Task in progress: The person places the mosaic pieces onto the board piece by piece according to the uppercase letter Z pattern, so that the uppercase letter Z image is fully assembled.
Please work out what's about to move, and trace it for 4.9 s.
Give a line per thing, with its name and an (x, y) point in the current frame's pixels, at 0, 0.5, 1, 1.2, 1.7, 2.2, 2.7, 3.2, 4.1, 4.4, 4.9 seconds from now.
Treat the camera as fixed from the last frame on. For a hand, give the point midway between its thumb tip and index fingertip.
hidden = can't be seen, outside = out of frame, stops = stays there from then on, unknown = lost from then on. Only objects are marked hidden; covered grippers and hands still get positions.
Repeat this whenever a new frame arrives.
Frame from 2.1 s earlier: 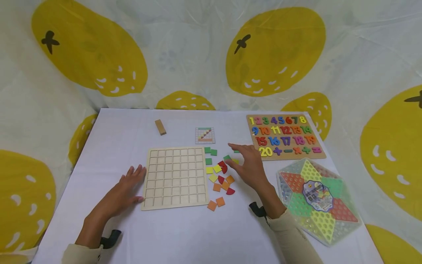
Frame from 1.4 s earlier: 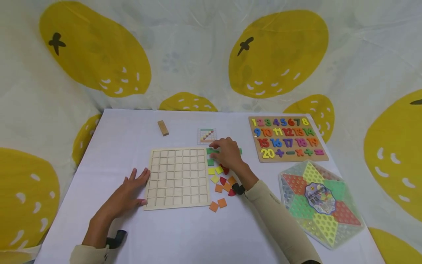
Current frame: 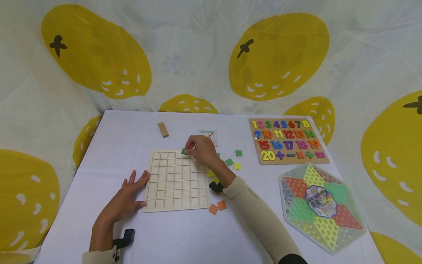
green square tile: (184, 152) (169, 155) (164, 155) stops
green square tile: (211, 164) (211, 164) (211, 164) (211, 164) (211, 164) (211, 164) (211, 164) (211, 165) (195, 156) (182, 155) (173, 155)
right hand: (189, 151) (173, 153) (168, 153) (168, 154) (170, 152) (196, 152) (214, 163) (215, 165) (199, 156) (187, 154) (178, 154)

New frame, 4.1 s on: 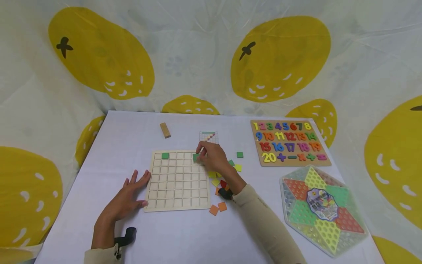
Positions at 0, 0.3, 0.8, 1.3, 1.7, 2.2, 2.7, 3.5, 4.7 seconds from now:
green square tile: (196, 157) (183, 156) (174, 155) stops
green square tile: (218, 156) (218, 156) (218, 156) (218, 156) (218, 156) (218, 157) (218, 157) (206, 157) (179, 155)
right hand: (200, 156) (188, 155) (179, 154) (177, 155) (182, 154) (205, 152) (221, 156) (210, 155) (185, 154)

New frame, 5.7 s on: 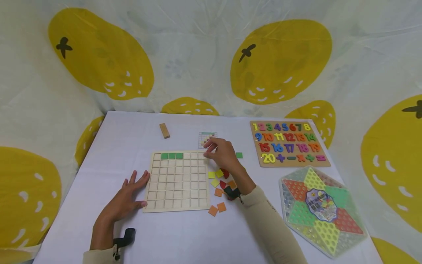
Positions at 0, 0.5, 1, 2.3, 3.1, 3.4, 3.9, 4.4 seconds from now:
green square tile: (229, 164) (229, 164) (229, 163) (195, 156) (186, 156) stops
right hand: (209, 151) (229, 160) (232, 165) (200, 156) (191, 156) (195, 154) (219, 150) (240, 153)

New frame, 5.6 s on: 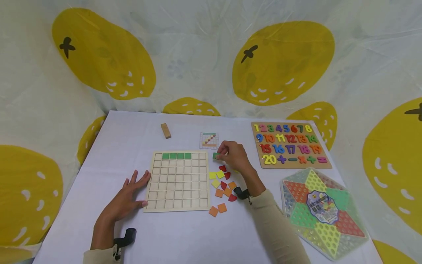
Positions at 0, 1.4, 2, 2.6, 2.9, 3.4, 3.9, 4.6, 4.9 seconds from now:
green square tile: (216, 156) (195, 156) stops
red quarter-circle tile: (223, 168) (223, 168) (223, 168) (223, 168) (222, 168) (207, 163) (195, 163) stops
right hand: (221, 155) (204, 153) (208, 153) (227, 166) (226, 168) (212, 162) (197, 161) (203, 159) (213, 165)

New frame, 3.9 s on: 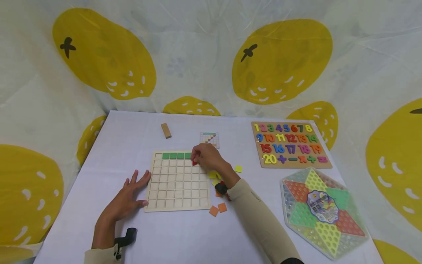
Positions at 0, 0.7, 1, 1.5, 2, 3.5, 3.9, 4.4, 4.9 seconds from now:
yellow square tile: (212, 175) (212, 175) (212, 175) (212, 175) (212, 169) (187, 162) stops
right hand: (197, 160) (203, 159) (212, 165) (216, 176) (216, 168) (194, 163) (205, 162) (223, 172) (231, 178)

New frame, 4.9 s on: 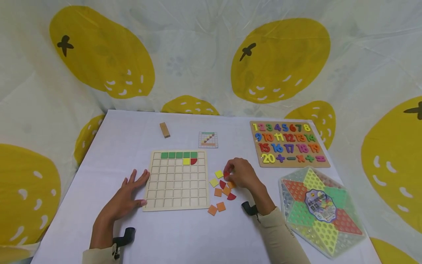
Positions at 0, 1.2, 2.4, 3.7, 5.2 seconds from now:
red quarter-circle tile: (226, 175) (193, 169) (186, 169) (186, 169) hidden
yellow square tile: (219, 174) hidden hidden (211, 169) (178, 169)
right hand: (229, 177) (196, 170) (201, 165) (214, 169) (182, 168)

